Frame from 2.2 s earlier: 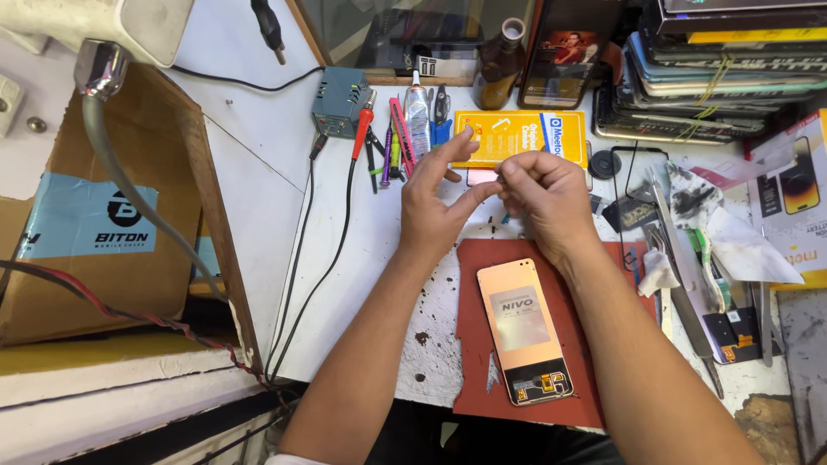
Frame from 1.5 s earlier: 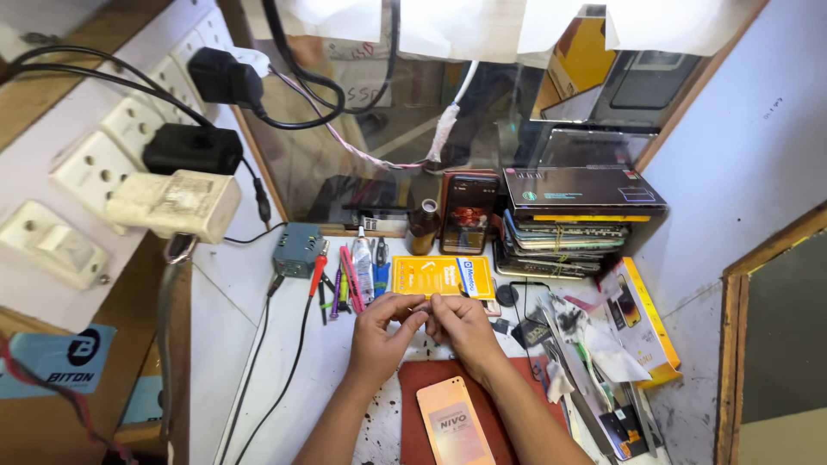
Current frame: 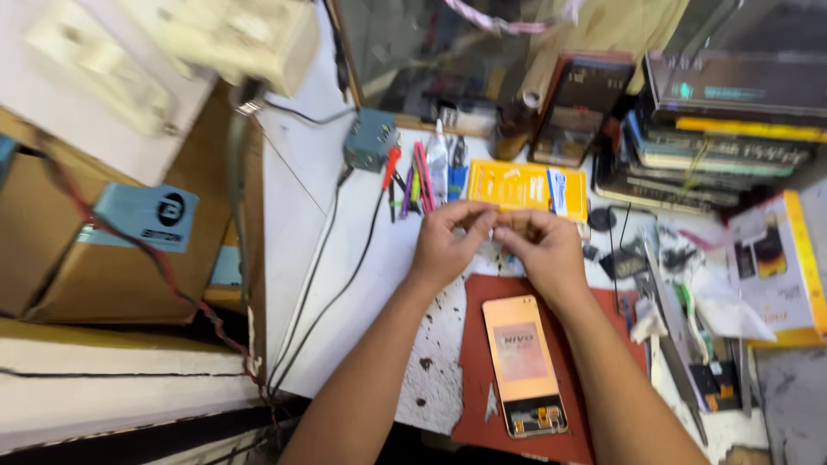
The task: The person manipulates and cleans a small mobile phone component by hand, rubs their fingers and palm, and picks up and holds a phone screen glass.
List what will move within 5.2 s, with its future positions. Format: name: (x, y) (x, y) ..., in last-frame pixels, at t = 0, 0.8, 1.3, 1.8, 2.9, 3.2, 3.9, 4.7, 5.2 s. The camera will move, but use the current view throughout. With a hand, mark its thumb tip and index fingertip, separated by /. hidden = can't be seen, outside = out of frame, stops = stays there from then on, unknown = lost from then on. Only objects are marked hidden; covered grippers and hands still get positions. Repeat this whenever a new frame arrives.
small dark grey lump of sticky adhesive: (494, 226) hidden hidden hidden (535, 214) (507, 205) (529, 208) (497, 214) (505, 218)
left hand: (492, 215)/(493, 209) (497, 217)/(500, 208) (519, 244)/(519, 241) (531, 288)/(524, 287) (494, 203)/(498, 204) (491, 208)/(494, 209) (501, 211)/(505, 198) (485, 207)/(480, 242) (505, 215)/(502, 220)
right hand: (505, 232)/(501, 226) (518, 214)/(520, 212) (692, 151)/(657, 175) (678, 143)/(642, 172) (537, 206)/(523, 217) (520, 217)/(515, 215) (537, 216)/(528, 209) (508, 224)/(509, 212) (524, 203)/(526, 245)

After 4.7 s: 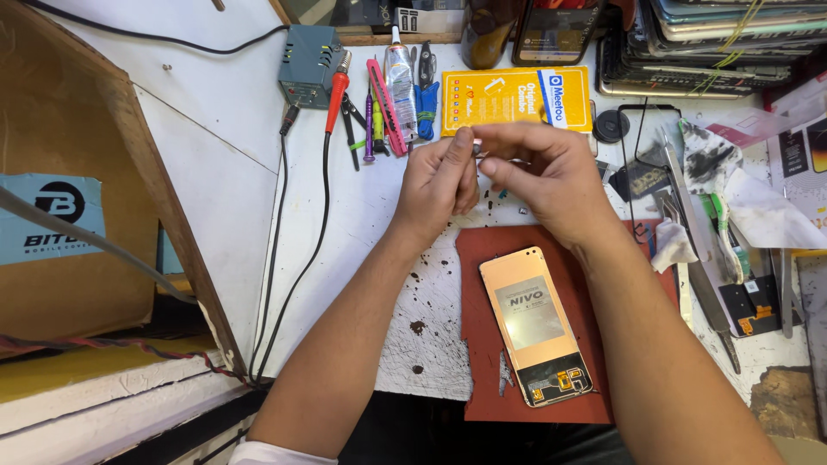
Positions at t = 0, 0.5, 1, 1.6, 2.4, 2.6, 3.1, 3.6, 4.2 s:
small dark grey lump of sticky adhesive: (477, 146) (486, 150) (497, 154) (495, 148) (485, 146) (483, 145) hidden hidden hidden
left hand: (460, 139)/(461, 185) (486, 147)/(483, 153) (507, 167)/(490, 150) (504, 161)/(492, 151) (467, 146)/(479, 167) (480, 151)/(472, 175) (461, 136)/(472, 169) (458, 148)/(460, 182) (461, 144)/(467, 172)
right hand: (491, 159)/(491, 142) (510, 126)/(517, 181) (508, 128)/(508, 171) (512, 130)/(501, 168) (491, 145)/(489, 163) (496, 145)/(495, 163) (478, 163)/(473, 161) (491, 146)/(487, 164) (469, 166)/(475, 164)

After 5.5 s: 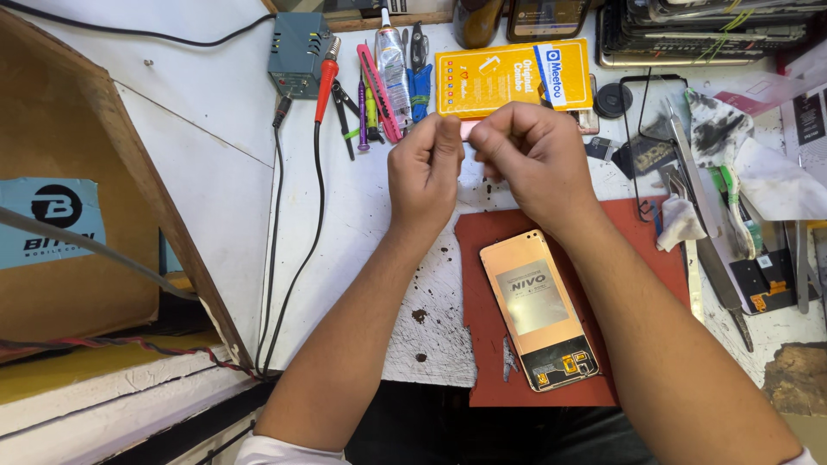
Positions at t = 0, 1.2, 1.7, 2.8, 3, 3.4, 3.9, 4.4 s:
small dark grey lump of sticky adhesive: hidden (485, 138) hidden (472, 130) (479, 127) (462, 113) (462, 113) (470, 117)
left hand: (458, 117)/(460, 144) (458, 121)/(462, 174) (446, 129)/(466, 166) (459, 127)/(440, 104) (462, 131)/(446, 109) (467, 131)/(454, 95) (455, 122)/(452, 115) (462, 125)/(457, 122)
right hand: (479, 134)/(476, 143) (488, 120)/(487, 148) (467, 154)/(469, 158) (481, 134)/(477, 133) (484, 136)/(484, 125) (478, 143)/(471, 114) (470, 154)/(466, 108) (492, 141)/(485, 111)

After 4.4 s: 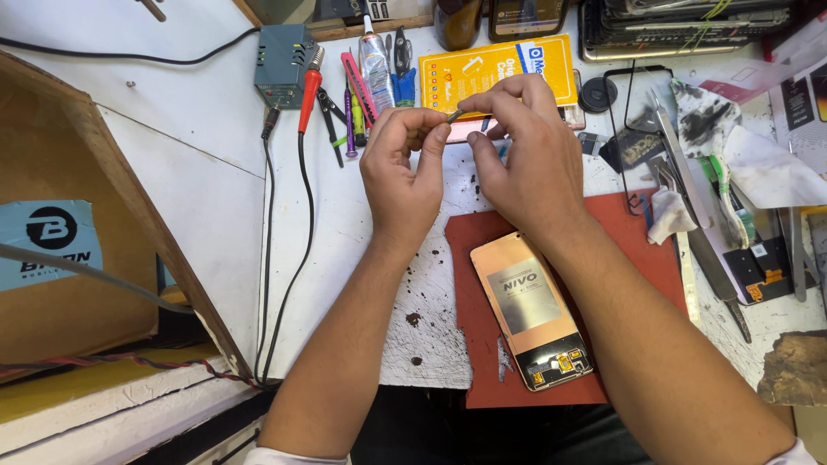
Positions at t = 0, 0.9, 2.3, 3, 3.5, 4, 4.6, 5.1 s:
small dark grey lump of sticky adhesive: (452, 116) (419, 114) hidden hidden (426, 129) (400, 134) (366, 132) (424, 127)
left hand: (445, 125)/(439, 122) (428, 115)/(425, 114) (428, 122)/(423, 85) (427, 122)/(444, 95) (407, 127)/(459, 99) (379, 144)/(459, 97) (364, 122)/(467, 114) (407, 114)/(459, 124)
right hand: (476, 139)/(467, 110) (441, 177)/(421, 99) (497, 98)/(448, 91) (496, 103)/(439, 121) (488, 116)/(433, 128) (496, 107)/(437, 113) (480, 122)/(423, 131) (477, 125)/(422, 134)

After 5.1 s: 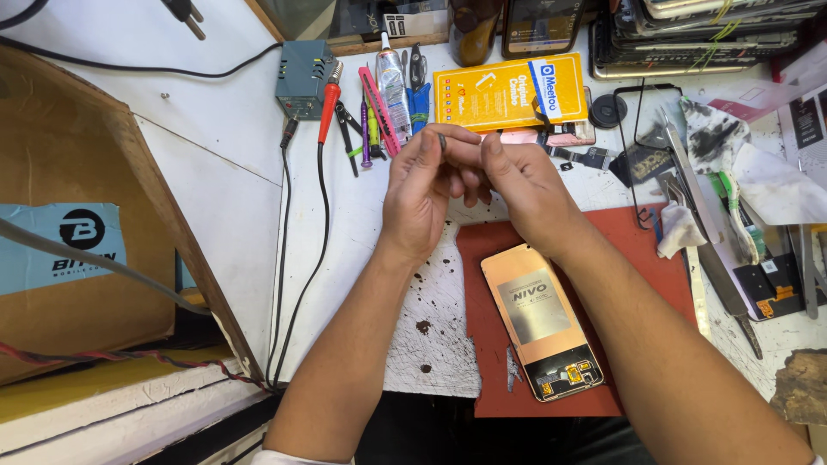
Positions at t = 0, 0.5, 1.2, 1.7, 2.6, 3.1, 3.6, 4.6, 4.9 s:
small dark grey lump of sticky adhesive: (441, 142) (433, 152) (420, 155) (398, 166) hidden hidden (461, 156) (493, 141) (479, 143)
left hand: (426, 129)/(474, 140) (405, 152)/(482, 117) (374, 159)/(485, 124) (370, 169)/(491, 124) (462, 149)/(467, 100) (482, 157)/(458, 108) (437, 141)/(496, 110) (482, 155)/(484, 120) (483, 153)/(484, 134)
right hand: (493, 141)/(439, 149) (506, 135)/(443, 149) (514, 133)/(442, 147) (515, 131)/(442, 145) (484, 155)/(473, 161) (486, 142)/(481, 156) (482, 163)/(473, 161) (505, 130)/(493, 143) (489, 137)/(476, 159)

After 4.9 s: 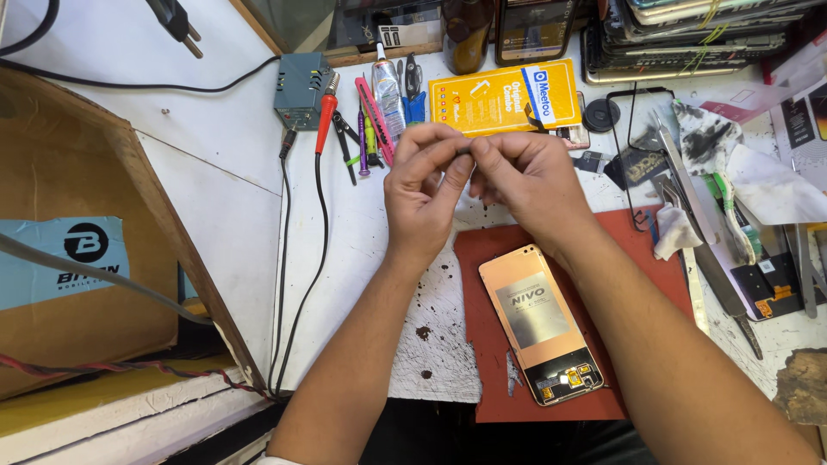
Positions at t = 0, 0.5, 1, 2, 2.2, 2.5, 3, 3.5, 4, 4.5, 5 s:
small dark grey lump of sticky adhesive: (467, 151) (448, 123) (484, 142) (556, 178) (520, 199) hidden hidden hidden (496, 220) (532, 185) (502, 147)
left hand: (470, 160)/(471, 142) (421, 145)/(441, 114) (550, 226)/(571, 173) (499, 181)/(473, 155) (455, 163)/(453, 112) (396, 149)/(421, 151) (402, 143)/(435, 132) (365, 146)/(399, 169) (381, 149)/(447, 132) (397, 142)/(419, 178) (420, 141)/(417, 121)
right hand: (475, 145)/(465, 166) (581, 82)/(476, 116) (618, 81)/(542, 59) (622, 78)/(509, 87) (552, 105)/(457, 145) (446, 193)/(448, 224) (462, 180)/(417, 161) (429, 211)/(432, 230) (505, 134)/(421, 158) (579, 92)/(475, 143) (557, 87)/(494, 114)

